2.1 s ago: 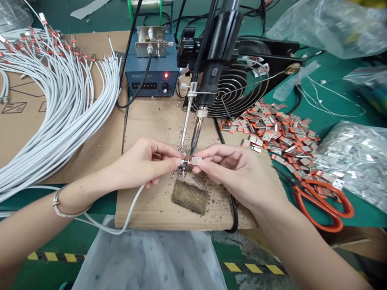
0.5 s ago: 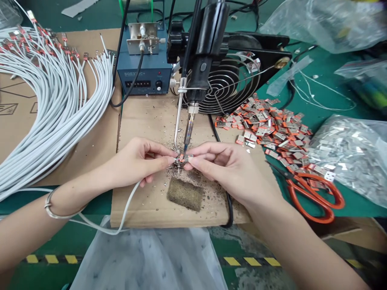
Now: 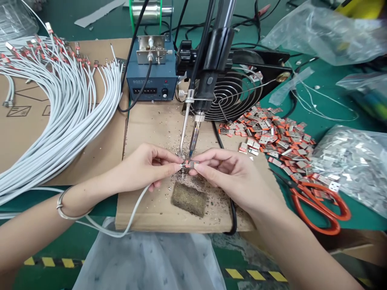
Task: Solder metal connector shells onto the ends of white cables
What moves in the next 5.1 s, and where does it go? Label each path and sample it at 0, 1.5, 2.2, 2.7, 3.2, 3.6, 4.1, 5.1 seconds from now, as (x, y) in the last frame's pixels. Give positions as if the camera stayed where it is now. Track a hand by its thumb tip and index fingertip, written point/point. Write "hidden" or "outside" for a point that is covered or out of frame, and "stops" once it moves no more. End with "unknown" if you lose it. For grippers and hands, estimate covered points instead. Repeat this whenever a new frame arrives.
brown cleaning sponge: (189, 199) (189, 199) (189, 199) (188, 199) (201, 167) (203, 160) (208, 170) (183, 199)
white cable: (139, 201) (142, 199) (140, 202) (118, 236) (75, 257) (81, 251) (83, 250) (106, 241)
metal USB connector with orange insert: (191, 164) (195, 166) (191, 168) (177, 193) (126, 199) (126, 195) (129, 195) (159, 193)
left hand: (180, 168)/(185, 168) (185, 169)/(184, 171) (183, 171)/(181, 173) (163, 199)/(166, 202) (103, 213)/(105, 210) (106, 212)/(106, 204) (110, 212)/(109, 206) (144, 202)/(144, 206)
right hand: (191, 166)/(192, 163) (193, 166)/(192, 162) (190, 170)/(191, 166) (190, 202)/(193, 191) (200, 166)/(201, 163) (199, 157)/(204, 157) (207, 170)/(204, 169) (192, 198)/(185, 187)

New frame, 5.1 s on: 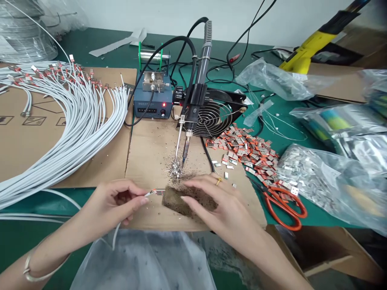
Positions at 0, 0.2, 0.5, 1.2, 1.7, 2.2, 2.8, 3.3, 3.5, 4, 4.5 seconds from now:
white cable: (117, 230) (128, 218) (136, 201) (138, 198) (138, 199) (138, 200) (138, 200) (138, 201) (138, 201) (138, 201) (138, 204)
metal USB connector with orange insert: (160, 192) (177, 185) (182, 172) (186, 168) (186, 168) (187, 169) stops
left hand: (148, 199)/(147, 203) (167, 187)/(165, 192) (174, 174)/(171, 177) (177, 169)/(174, 174) (177, 171)/(175, 175) (176, 171)/(175, 175) (178, 172)/(175, 175) (177, 172)/(176, 176) (177, 172)/(176, 176) (176, 172)/(174, 176) (176, 172)/(178, 176)
right hand: (186, 197)/(180, 188) (184, 188)/(180, 180) (181, 175)/(182, 171) (185, 169)/(184, 168) (185, 170)/(185, 167) (186, 170)/(186, 168) (187, 169)/(186, 166) (186, 169)/(186, 168) (187, 170)/(187, 167) (185, 171)/(186, 169) (184, 171)/(185, 172)

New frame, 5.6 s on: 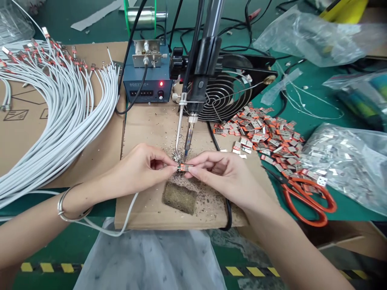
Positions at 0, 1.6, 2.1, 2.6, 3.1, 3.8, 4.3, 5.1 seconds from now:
white cable: hidden (71, 218) (62, 225) (196, 247) (173, 244) (167, 252) (151, 286) (173, 264)
left hand: (174, 169)/(179, 172) (75, 144)/(81, 143) (37, 122)/(71, 123) (196, 275)/(212, 285) (174, 245)/(169, 253) (164, 247)/(159, 271) (169, 250)/(168, 274) (171, 259)/(175, 281)

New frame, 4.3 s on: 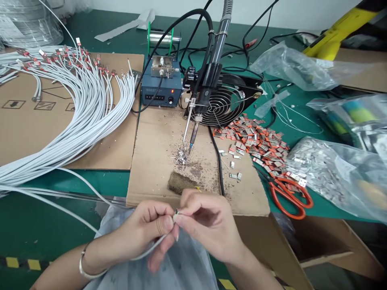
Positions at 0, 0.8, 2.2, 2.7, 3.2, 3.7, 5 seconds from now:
white cable: (162, 239) (180, 226) (137, 195) (143, 180) stops
metal USB connector with orange insert: hidden hidden (226, 153) (192, 153) (193, 152) stops
left hand: (177, 214)/(174, 236) (178, 221)/(179, 243) (171, 170)/(172, 168) (182, 155)/(185, 158) stops
right hand: (177, 216)/(186, 227) (184, 224)/(186, 231) (225, 149)/(227, 148) (189, 154)/(191, 152) (190, 152)/(192, 152) (192, 153)/(192, 152) (194, 152)/(194, 151)

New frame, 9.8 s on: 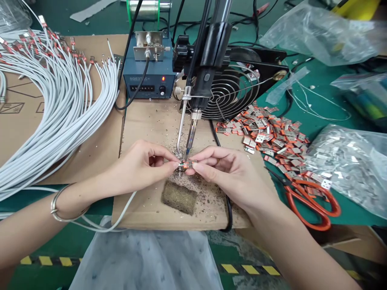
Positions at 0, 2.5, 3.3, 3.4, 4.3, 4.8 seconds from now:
white cable: hidden hidden (172, 236) (172, 236) (173, 261) (173, 240)

